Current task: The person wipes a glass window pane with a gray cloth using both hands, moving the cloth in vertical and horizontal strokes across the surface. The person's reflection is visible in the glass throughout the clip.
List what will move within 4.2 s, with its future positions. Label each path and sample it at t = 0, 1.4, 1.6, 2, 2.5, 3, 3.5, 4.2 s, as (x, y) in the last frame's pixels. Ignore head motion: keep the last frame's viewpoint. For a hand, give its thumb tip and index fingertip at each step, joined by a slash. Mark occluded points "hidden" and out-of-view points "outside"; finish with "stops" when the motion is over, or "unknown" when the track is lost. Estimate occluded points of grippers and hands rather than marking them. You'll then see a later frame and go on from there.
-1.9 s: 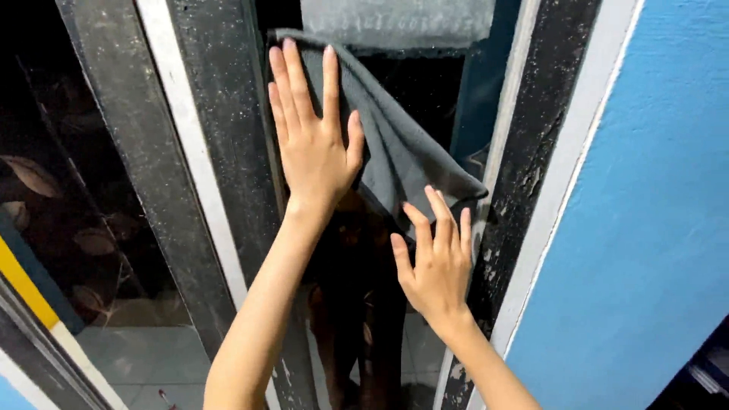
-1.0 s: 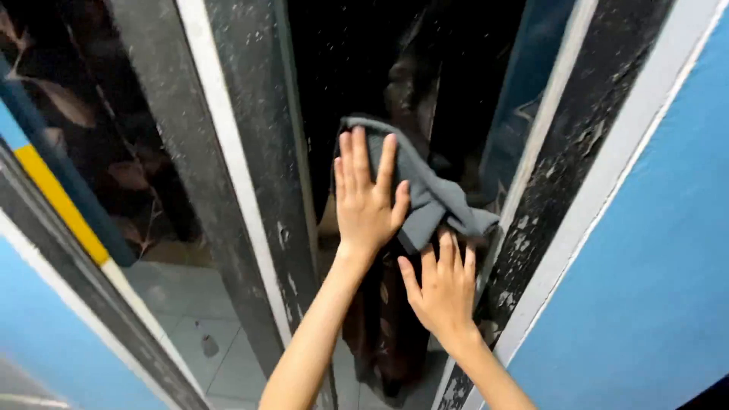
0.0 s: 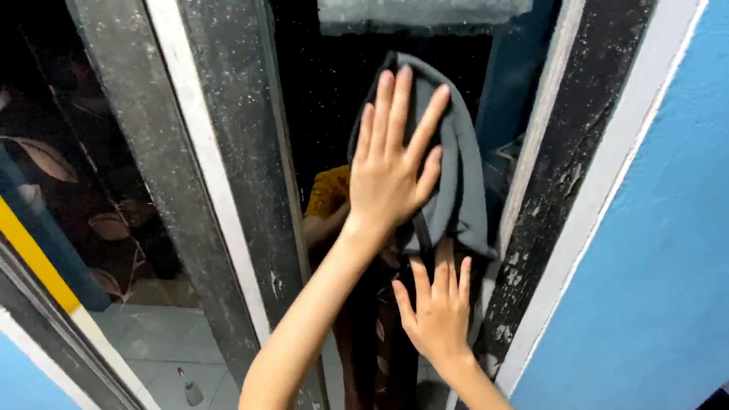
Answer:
gray cloth: (431, 157) (398, 167) (419, 174) (426, 237) (396, 233) (387, 284) (395, 329) (396, 292)
left hand: (441, 144)/(446, 92) (400, 149)/(386, 104) (414, 154)/(418, 111) (424, 227)/(436, 199) (374, 214)/(379, 182) (368, 272)/(367, 244) (372, 322)/(365, 301) (351, 298)/(346, 281)
right hand: (397, 283)/(414, 260) (400, 283)/(405, 267) (412, 290)/(419, 266) (420, 335)/(429, 313) (398, 328)/(407, 298) (409, 344)/(427, 317) (417, 357)/(436, 349) (418, 273)/(454, 246)

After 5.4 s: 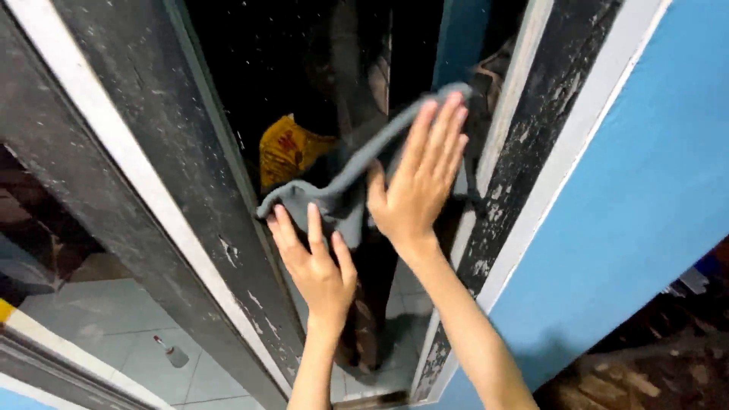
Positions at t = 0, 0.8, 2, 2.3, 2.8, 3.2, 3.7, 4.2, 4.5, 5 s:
gray cloth: (359, 180) (394, 165) (361, 34) (345, 115) (404, 23) outside (373, 168) (347, 90) outside (404, 160)
left hand: (334, 233)/(312, 206) (371, 225)/(353, 193) (344, 147)/(300, 107) (342, 214)/(310, 188) (378, 132)/(343, 79) (340, 135)/(292, 87) (337, 232)/(318, 205) (324, 69)/outside outside (410, 165)/(427, 116)
right hand: (369, 155)/(431, 104) (397, 152)/(469, 101) outside (316, 101)/(354, 17) outside outside (372, 159)/(407, 100) (380, 160)/(399, 106) (409, 144)/(437, 84) (393, 246)/(420, 219)

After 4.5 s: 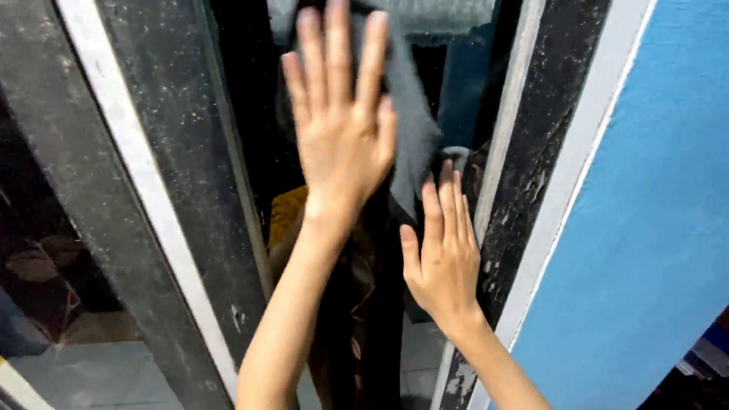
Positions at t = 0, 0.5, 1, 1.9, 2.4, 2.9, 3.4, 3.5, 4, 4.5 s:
gray cloth: (382, 108) (403, 236) (359, 209) (370, 325) (369, 356) (373, 364) (368, 350) (366, 343) (354, 293) (337, 277)
left hand: (390, 96)/(379, 21) (408, 241)/(422, 201) (356, 202)/(350, 155) (357, 323)/(356, 298) (351, 356)/(332, 335) (345, 376)/(354, 365) (361, 365)/(350, 348) (364, 359)/(349, 340) (348, 307)/(335, 287) (333, 307)/(329, 277)
right hand: (406, 225)/(428, 179) (393, 315)/(418, 289) (377, 309)/(404, 262) (396, 368)/(414, 328) (393, 374)/(400, 350) (390, 377)/(396, 354) (380, 361)/(397, 337) (376, 351)/(397, 327) (357, 307)/(374, 273) (349, 286)/(348, 253)

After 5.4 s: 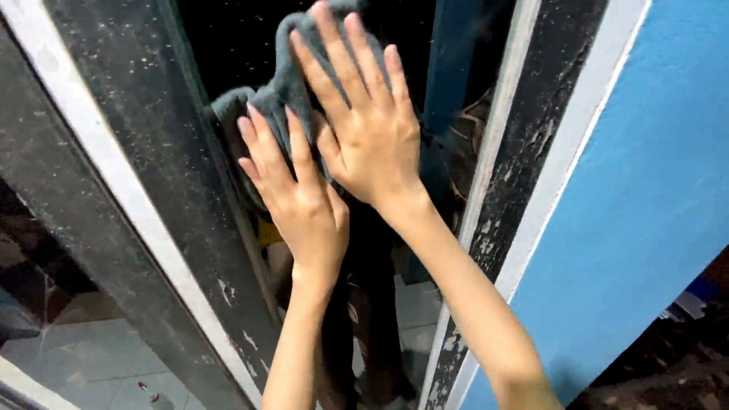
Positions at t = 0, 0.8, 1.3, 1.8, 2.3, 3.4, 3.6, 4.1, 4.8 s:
gray cloth: (294, 97) (408, 196) (332, 166) (345, 271) (390, 247) (386, 314) (373, 289) (347, 330) (381, 335)
left hand: (311, 163)/(291, 115) (387, 235)/(401, 199) (333, 218)/(310, 176) (341, 304)/(337, 276) (383, 278)/(381, 252) (381, 335)/(379, 315) (367, 316)/(356, 295) (347, 352)/(337, 339) (380, 353)/(375, 336)
right hand: (304, 106)/(296, 38) (417, 205)/(443, 160) (354, 169)/(368, 116) (359, 276)/(359, 242) (405, 253)/(430, 216) (401, 314)/(421, 287) (387, 292)/(412, 261) (358, 331)/(354, 309) (398, 339)/(412, 311)

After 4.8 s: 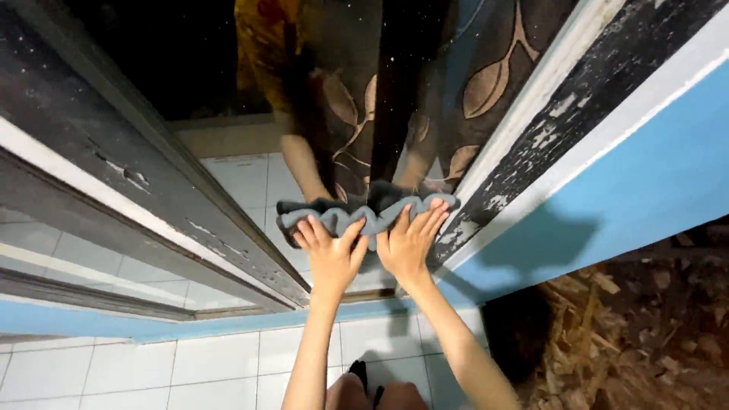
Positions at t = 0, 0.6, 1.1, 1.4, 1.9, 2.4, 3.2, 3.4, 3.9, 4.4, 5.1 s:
gray cloth: (367, 221) (328, 221) (371, 206) (331, 175) (357, 213) (361, 178) (354, 202) (378, 180) (310, 154) (327, 205) (369, 147)
left hand: (364, 238)/(359, 221) (329, 240)/(320, 226) (366, 232)/(361, 203) (325, 204)/(297, 168) (359, 224)/(350, 204) (356, 197)/(345, 174) (357, 220)/(356, 195) (379, 197)/(382, 169) (309, 187)/(292, 156) (319, 220)/(308, 199) (358, 174)/(349, 143)
right hand: (386, 226)/(406, 200) (345, 224)/(342, 203) (389, 211)/(418, 185) (344, 186)/(376, 148) (370, 219)/(393, 194) (370, 191)/(416, 156) (372, 214)/(401, 187) (396, 193)/(439, 163) (325, 163)/(340, 118) (337, 213)/(360, 184) (382, 159)/(450, 114)

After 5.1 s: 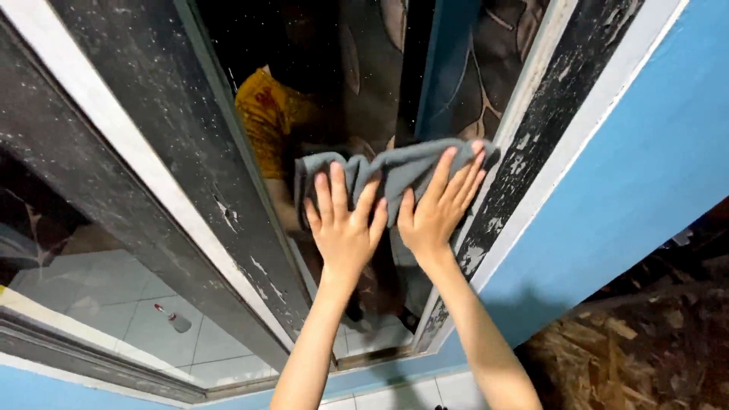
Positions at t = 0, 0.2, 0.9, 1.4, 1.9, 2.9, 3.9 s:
gray cloth: (393, 180) (370, 159) (377, 203) (396, 151) (352, 192) (342, 151) (355, 97)
left hand: (385, 202)/(378, 179) (364, 191)/(349, 165) (376, 222)/(372, 197) (386, 181)/(383, 150) (352, 217)/(343, 189) (345, 192)/(331, 160) (355, 150)/(333, 108)
right hand: (405, 187)/(450, 150) (385, 167)/(423, 121) (390, 212)/(411, 177) (405, 159)/(440, 111) (363, 198)/(371, 160) (362, 158)/(365, 111) (374, 107)/(394, 40)

